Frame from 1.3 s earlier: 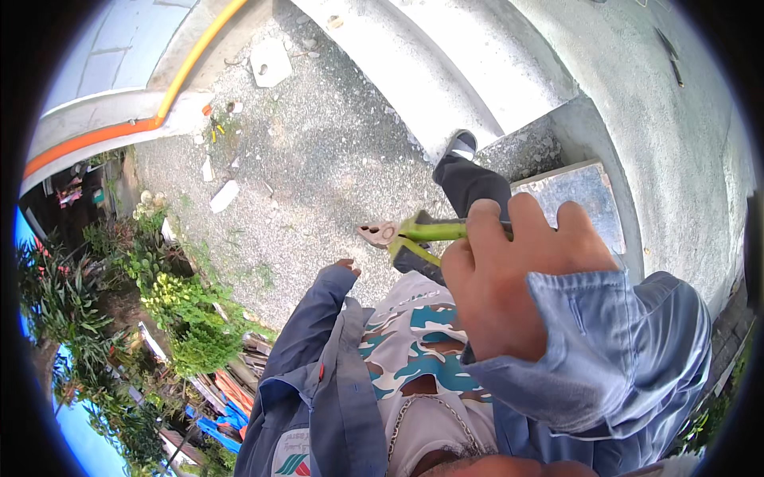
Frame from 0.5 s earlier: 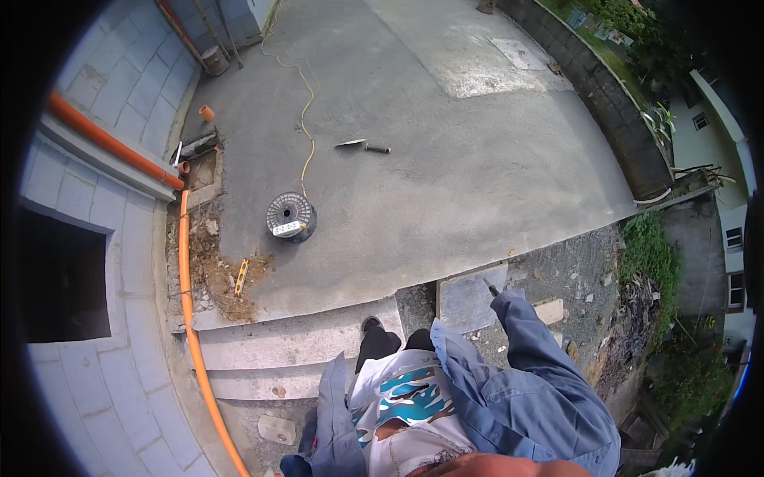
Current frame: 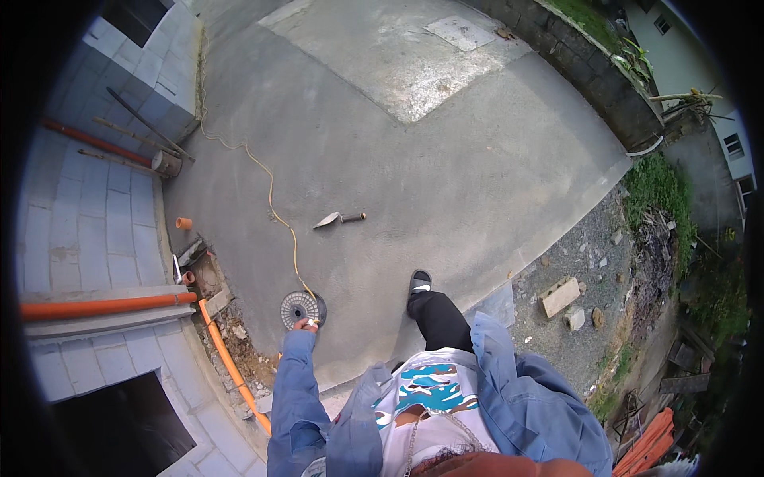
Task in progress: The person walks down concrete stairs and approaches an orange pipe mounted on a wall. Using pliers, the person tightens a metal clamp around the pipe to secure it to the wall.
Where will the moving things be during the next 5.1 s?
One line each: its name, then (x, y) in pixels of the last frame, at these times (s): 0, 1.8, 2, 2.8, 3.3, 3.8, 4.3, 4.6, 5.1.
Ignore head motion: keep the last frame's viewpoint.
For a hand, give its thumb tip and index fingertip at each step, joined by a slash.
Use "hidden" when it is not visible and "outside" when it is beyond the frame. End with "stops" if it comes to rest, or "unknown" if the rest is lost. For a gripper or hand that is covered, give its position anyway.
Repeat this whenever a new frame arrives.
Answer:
green-handled pliers: hidden (463, 24) (455, 37) (440, 54) (436, 19) (431, 6) (502, 59) (506, 90) (481, 195)
flat metal strip: hidden (418, 35) (418, 35) (415, 34) (405, 7) (435, 33) (537, 63) (546, 88) (537, 195)
left hand: (316, 325)/(308, 319) (447, 19)/(440, 22) (453, 19)/(449, 23) (427, 39)/(423, 48) (370, 40)/(353, 52) (459, 4)/(447, 12) (526, 62)/(536, 91) (537, 95)/(544, 122) (515, 196)/(522, 209)
right hand: (509, 356)/(513, 357) (471, 24)/(476, 29) (456, 37)/(462, 43) (443, 54)/(445, 58) (444, 17)/(445, 18) (438, 0)/(434, 2) (494, 45)/(484, 54) (496, 74)/(487, 88) (464, 172)/(453, 192)

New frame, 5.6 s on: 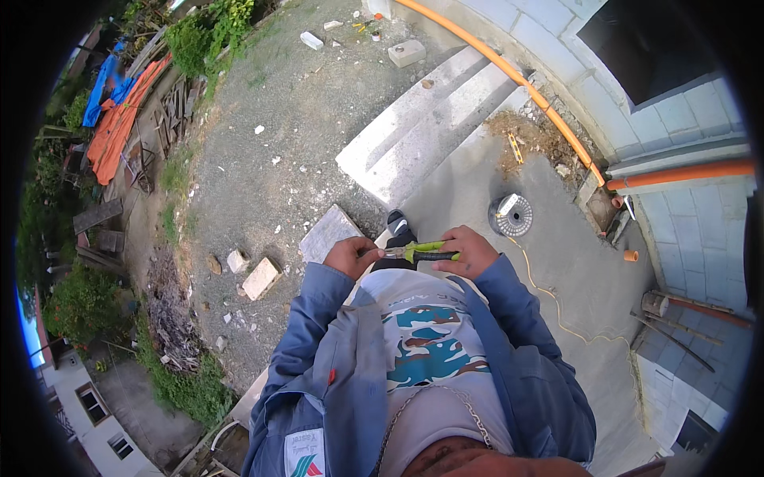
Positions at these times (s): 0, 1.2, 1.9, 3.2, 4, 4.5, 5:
green-handled pliers: (417, 252) (445, 81) hidden (373, 13) hidden hidden hidden
flat metal strip: (374, 253) hidden hidden hidden outside outside outside
left hand: (382, 250)/(374, 247) (303, 138)/(302, 148) (293, 98)/(292, 108) (330, 4)/(331, 4) outside (385, 6)/(389, 6) outside
right hand: (437, 267)/(442, 249) (443, 81)/(454, 91) (415, 69)/(423, 75) (372, 12)/(378, 18) (365, 29)/(366, 34) (378, 33)/(383, 37) (377, 25)/(381, 30)

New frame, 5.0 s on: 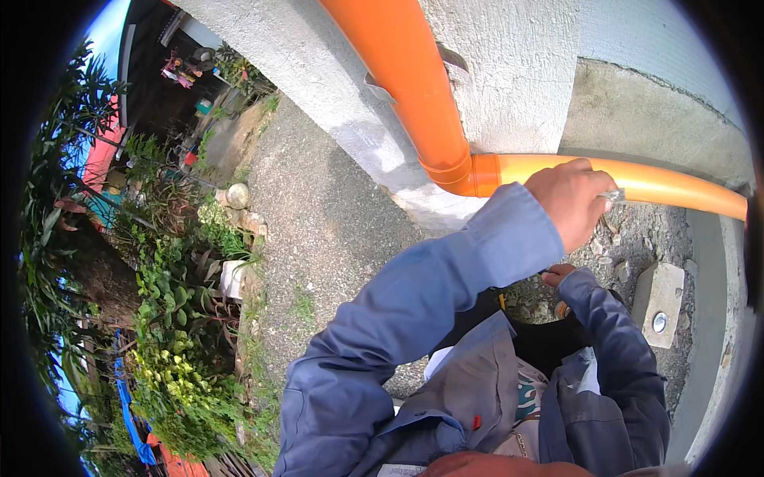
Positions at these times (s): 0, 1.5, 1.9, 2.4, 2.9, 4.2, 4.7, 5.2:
green-handled pliers: hidden (499, 140) (491, 137) (497, 130) (514, 116) (497, 99) (504, 113) (546, 127)
flat metal strip: (610, 196) (423, 153) (426, 148) (422, 150) (436, 173) (455, 183) (473, 198) (497, 190)
left hand: (600, 204)/(602, 192) (438, 110)/(439, 85) (438, 102)/(450, 60) (435, 102)/(447, 68) (431, 123)/(425, 85) (416, 95)/(443, 92) (450, 152)/(459, 129) (489, 139)/(487, 122)
right hand: (540, 276)/(545, 274) (519, 201)/(523, 154) (509, 186)/(516, 155) (523, 186)/(523, 155) (544, 147)/(528, 123) (522, 124)/(513, 119) (519, 143)/(508, 125) (544, 172)/(544, 151)

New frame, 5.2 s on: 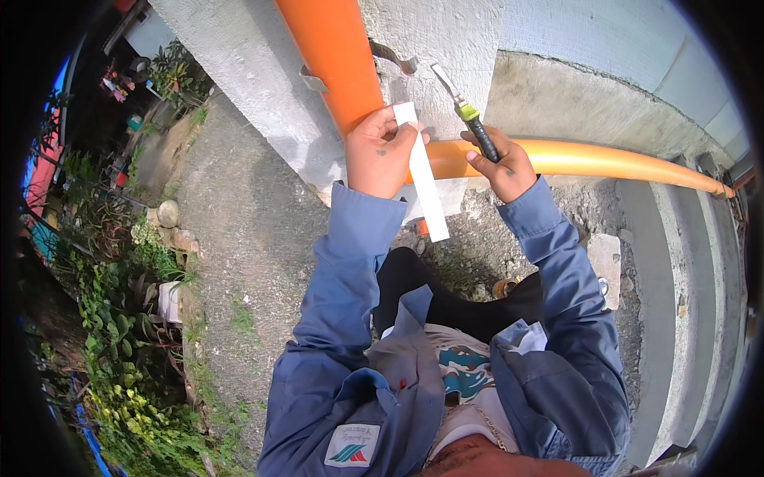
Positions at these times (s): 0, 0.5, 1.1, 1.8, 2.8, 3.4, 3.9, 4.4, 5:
green-handled pliers: (468, 113) (467, 94) (504, 49) (558, 130) (508, 184) (507, 180) (509, 157) (508, 143) (528, 104)
flat metal strip: (423, 173) (451, 142) (495, 106) (458, 171) (442, 206) (444, 210) (446, 206) (438, 193) (452, 147)
left hand: (413, 126)/(411, 112) (429, 88)/(439, 83) (450, 80)/(446, 78) (468, 129)/(471, 124) (460, 164)/(464, 166) (460, 164)/(465, 167) (453, 158)/(465, 160) (451, 146)/(463, 149) (440, 102)/(447, 102)
right hand: (468, 154)/(467, 136) (455, 134)/(456, 128) (509, 89)/(522, 99) (571, 170)/(572, 147) (519, 214)/(523, 200) (525, 205)/(525, 190) (547, 170)/(538, 157) (550, 157)/(546, 140) (554, 139)/(553, 117)

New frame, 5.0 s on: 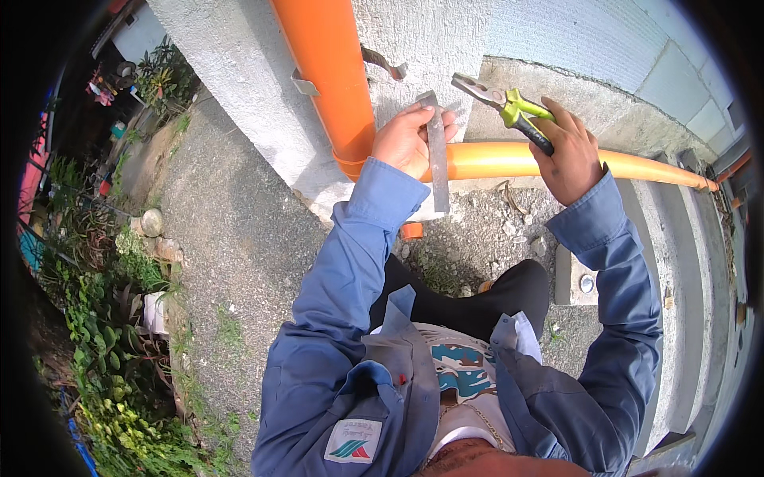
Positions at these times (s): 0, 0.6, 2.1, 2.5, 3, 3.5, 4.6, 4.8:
green-handled pliers: (512, 107) (528, 92) (436, 136) (395, 129) (388, 141) (366, 134) stops
flat metal strip: (437, 150) (466, 94) (330, 117) (327, 99) (329, 84) (316, 81) (312, 83) (311, 85)
left hand: (426, 107)/(432, 107) (422, 72)/(431, 66) (329, 120)/(325, 82) (350, 106)/(331, 67) (352, 79)/(342, 80) (338, 79)/(326, 78) stops
right hand: (537, 141)/(536, 120) (545, 134)/(546, 118) (428, 171)/(426, 166) (385, 167)/(382, 150) (384, 174)/(378, 162) (367, 167)/(370, 147) (369, 151)/(371, 142) (363, 155)/(364, 148)

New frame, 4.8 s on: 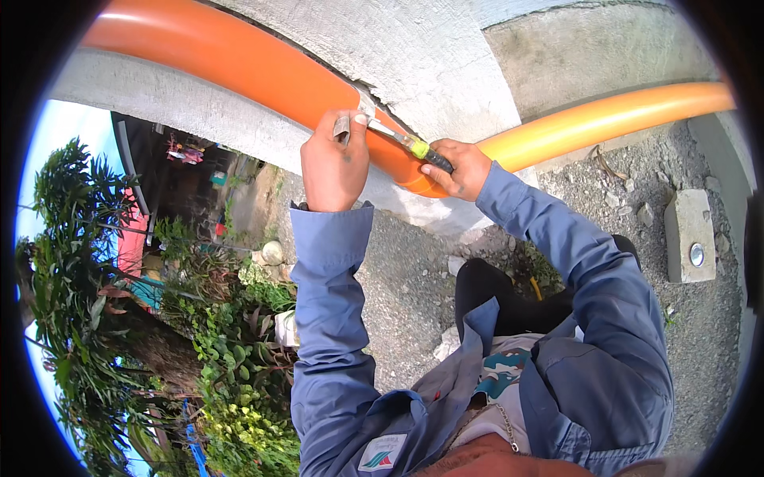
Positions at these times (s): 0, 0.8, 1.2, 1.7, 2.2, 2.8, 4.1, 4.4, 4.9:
green-handled pliers: (418, 147) (415, 144) (431, 137) (504, 131) (537, 76) (543, 82) (456, 41) (478, 53) (454, 66)
flat metal strip: (341, 130) (344, 153) (410, 217) (482, 156) (472, 79) (462, 116) (430, 157) (419, 156) (401, 168)
left hand: (358, 118)/(356, 118) (373, 147)/(349, 127) (394, 185)/(402, 159) (444, 131)/(443, 116) (430, 82)/(427, 70) (423, 101)/(416, 83) (410, 128)/(417, 99) (406, 127)/(419, 97) (398, 138)/(411, 115)
right hand: (425, 170)/(426, 161) (424, 168)/(428, 157) (433, 163)/(434, 154) (501, 164)/(495, 158) (512, 144)/(522, 116) (546, 121)/(531, 123) (509, 41)/(486, 23) (526, 64)/(493, 43) (499, 66)/(461, 53)

